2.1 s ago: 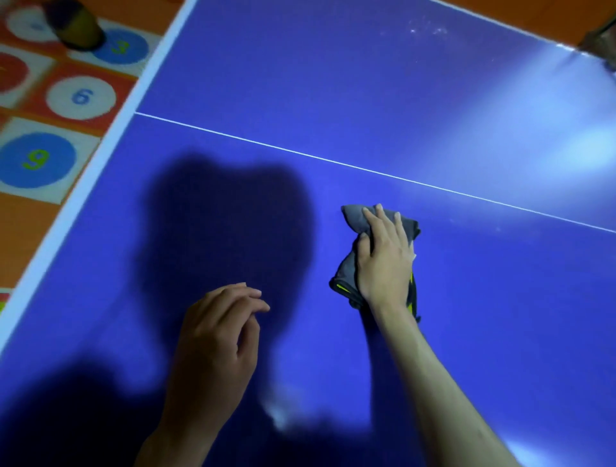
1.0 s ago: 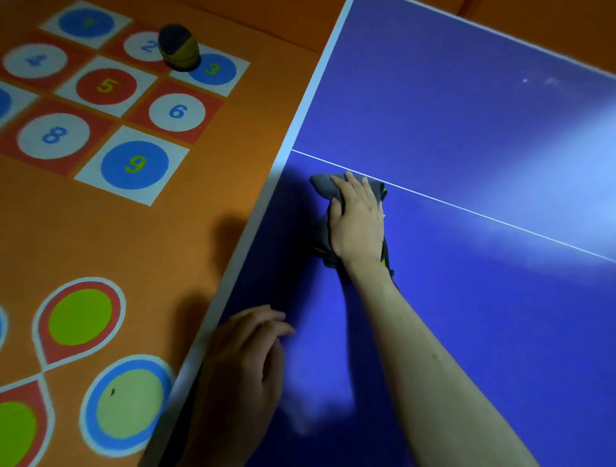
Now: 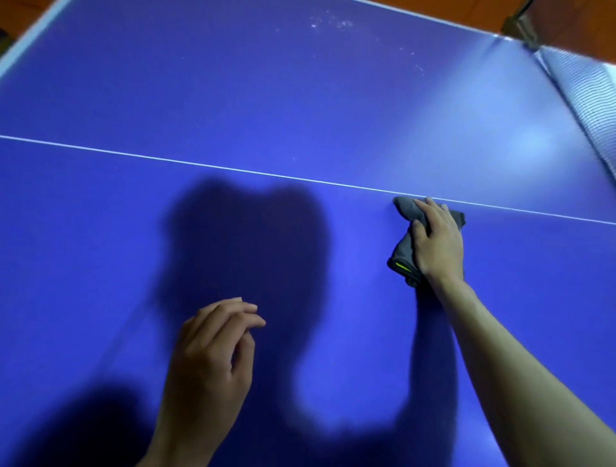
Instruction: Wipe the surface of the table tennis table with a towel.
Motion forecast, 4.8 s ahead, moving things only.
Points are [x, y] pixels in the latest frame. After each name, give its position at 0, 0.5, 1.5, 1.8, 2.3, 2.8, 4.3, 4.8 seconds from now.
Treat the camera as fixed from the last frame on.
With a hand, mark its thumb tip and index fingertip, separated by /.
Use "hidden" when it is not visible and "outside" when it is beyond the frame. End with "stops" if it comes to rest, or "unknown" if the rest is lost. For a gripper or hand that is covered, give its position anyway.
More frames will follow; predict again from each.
grey towel with yellow-green underside: [426, 240] [326, 210] outside outside hidden hidden hidden outside
left hand: [240, 327]/[260, 322] [146, 319]/[174, 315] outside outside unknown
right hand: [420, 224]/[416, 202] [319, 193]/[317, 172] outside outside unknown

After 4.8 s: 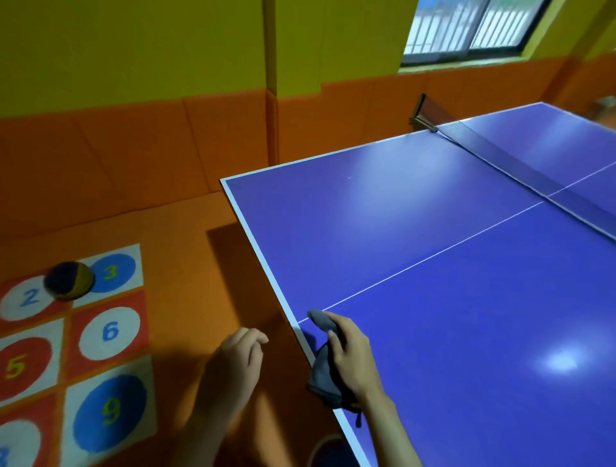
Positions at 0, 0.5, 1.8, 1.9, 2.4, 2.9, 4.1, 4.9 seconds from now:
grey towel with yellow-green underside: [332, 364] [292, 276] [297, 223] [290, 229] [290, 253] [288, 257] [279, 271] [282, 248]
right hand: [335, 334]/[323, 318] [300, 256]/[299, 243] [312, 225]/[321, 219] [305, 231]/[315, 226] [298, 254]/[311, 257] [297, 258]/[309, 261] [292, 274]/[295, 285] [294, 252]/[300, 259]

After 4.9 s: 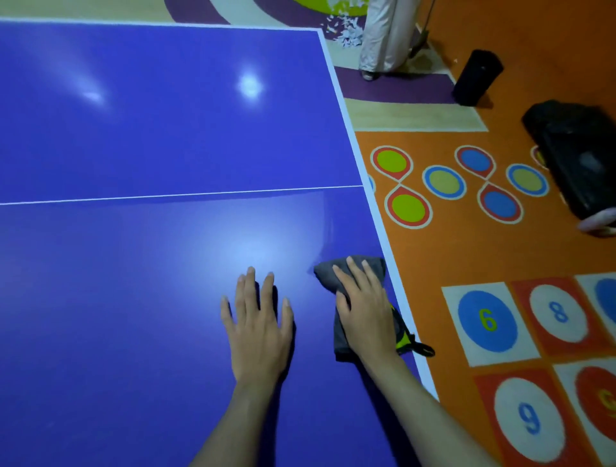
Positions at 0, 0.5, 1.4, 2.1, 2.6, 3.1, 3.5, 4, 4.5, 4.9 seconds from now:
grey towel with yellow-green underside: [362, 307] [342, 328] [312, 283] [294, 283] [278, 216] [248, 394] [243, 343] [235, 219] [204, 323] [165, 422]
left hand: [283, 305]/[267, 280] [241, 314]/[233, 295] [241, 307]/[229, 276] [206, 312]/[196, 289] [211, 309]/[198, 281] [182, 306]/[179, 284] [157, 312]/[158, 292] [165, 309]/[160, 283] [145, 306]/[152, 283] [63, 307]/[72, 291]
right hand: [341, 291]/[338, 265] [324, 311]/[322, 283] [291, 262]/[291, 248] [274, 265]/[275, 250] [258, 200]/[257, 190] [224, 368]/[228, 341] [222, 322]/[226, 300] [214, 202]/[218, 193] [181, 303]/[186, 283] [144, 394]/[153, 361]

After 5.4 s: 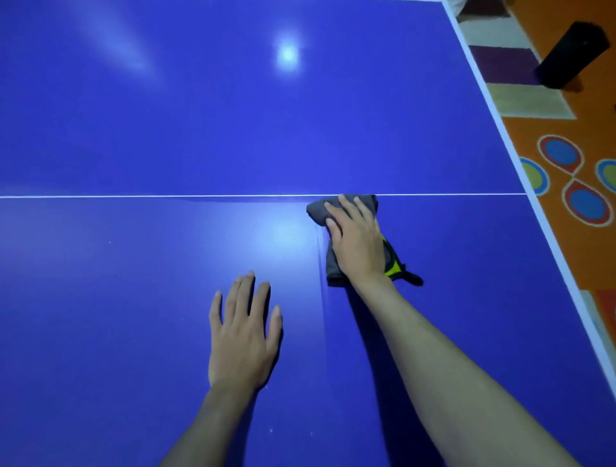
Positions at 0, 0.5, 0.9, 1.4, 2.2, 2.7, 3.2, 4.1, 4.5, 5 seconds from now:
grey towel with yellow-green underside: [352, 240] [340, 271] [310, 464] [299, 310] [261, 319] [218, 464] [229, 247] [198, 372] outside outside
left hand: [272, 310]/[262, 289] [273, 309]/[267, 291] [215, 341]/[212, 320] [187, 341]/[179, 313] [190, 338]/[182, 309] [127, 341]/[130, 318] [136, 341]/[133, 315] [121, 349]/[117, 320] outside/[84, 437] outside
right hand: [332, 220]/[332, 208] [318, 254]/[317, 238] [285, 435]/[286, 398] [278, 291]/[277, 272] [238, 299]/[241, 279] [195, 433]/[199, 398] [207, 231]/[210, 218] [170, 354]/[177, 332] outside outside

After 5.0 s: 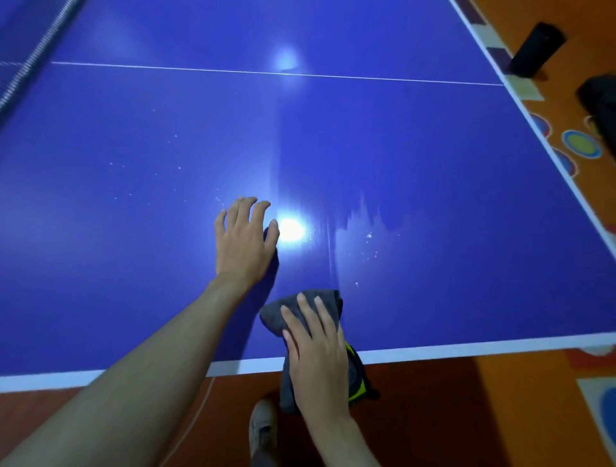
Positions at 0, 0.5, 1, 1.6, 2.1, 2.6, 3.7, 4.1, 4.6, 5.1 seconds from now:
grey towel with yellow-green underside: [314, 349] [339, 242] [345, 193] [375, 330] [371, 204] [381, 221] [416, 191] [434, 242] [471, 324] [454, 198]
left hand: [268, 222]/[262, 210] [275, 210]/[272, 198] [277, 225]/[275, 213] [313, 274]/[307, 258] [320, 240]/[316, 227] [337, 251]/[331, 236] [367, 261]/[368, 250] [389, 281]/[386, 270] [436, 311]/[431, 300] [421, 260]/[419, 253]
right hand: [291, 332]/[288, 309] [322, 225]/[321, 210] [328, 177]/[327, 167] [351, 314]/[352, 287] [354, 187]/[355, 175] [364, 204]/[363, 191] [400, 175]/[397, 163] [416, 225]/[412, 208] [442, 310]/[444, 283] [439, 183]/[438, 170]

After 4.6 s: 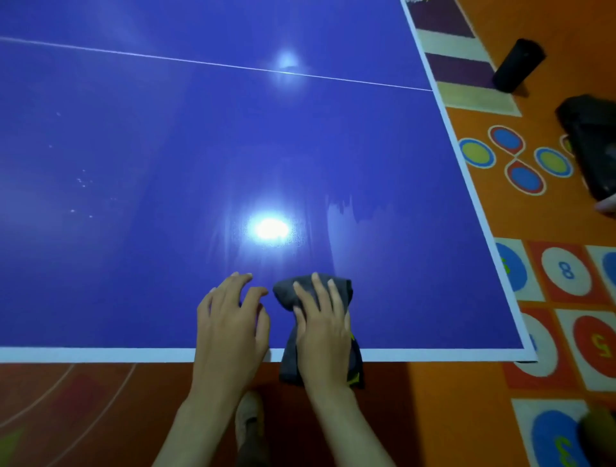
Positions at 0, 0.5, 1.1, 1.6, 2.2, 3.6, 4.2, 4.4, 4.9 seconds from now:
grey towel with yellow-green underside: [319, 329] [344, 199] [360, 283] [381, 299] [387, 188] [428, 204] [506, 348] [520, 362] [477, 245]
left hand: [258, 311]/[261, 299] [269, 258]/[273, 251] [307, 284]/[308, 275] [327, 290]/[329, 284] [335, 246]/[339, 242] [391, 249]/[391, 243] [464, 327]/[453, 319] [466, 332]/[459, 323] [439, 252]/[433, 248]
right hand: [294, 312]/[299, 284] [329, 182]/[332, 170] [340, 264]/[342, 243] [360, 280]/[364, 257] [374, 172]/[374, 159] [414, 185]/[414, 173] [482, 330]/[477, 304] [498, 345]/[489, 320] [459, 225]/[455, 212]

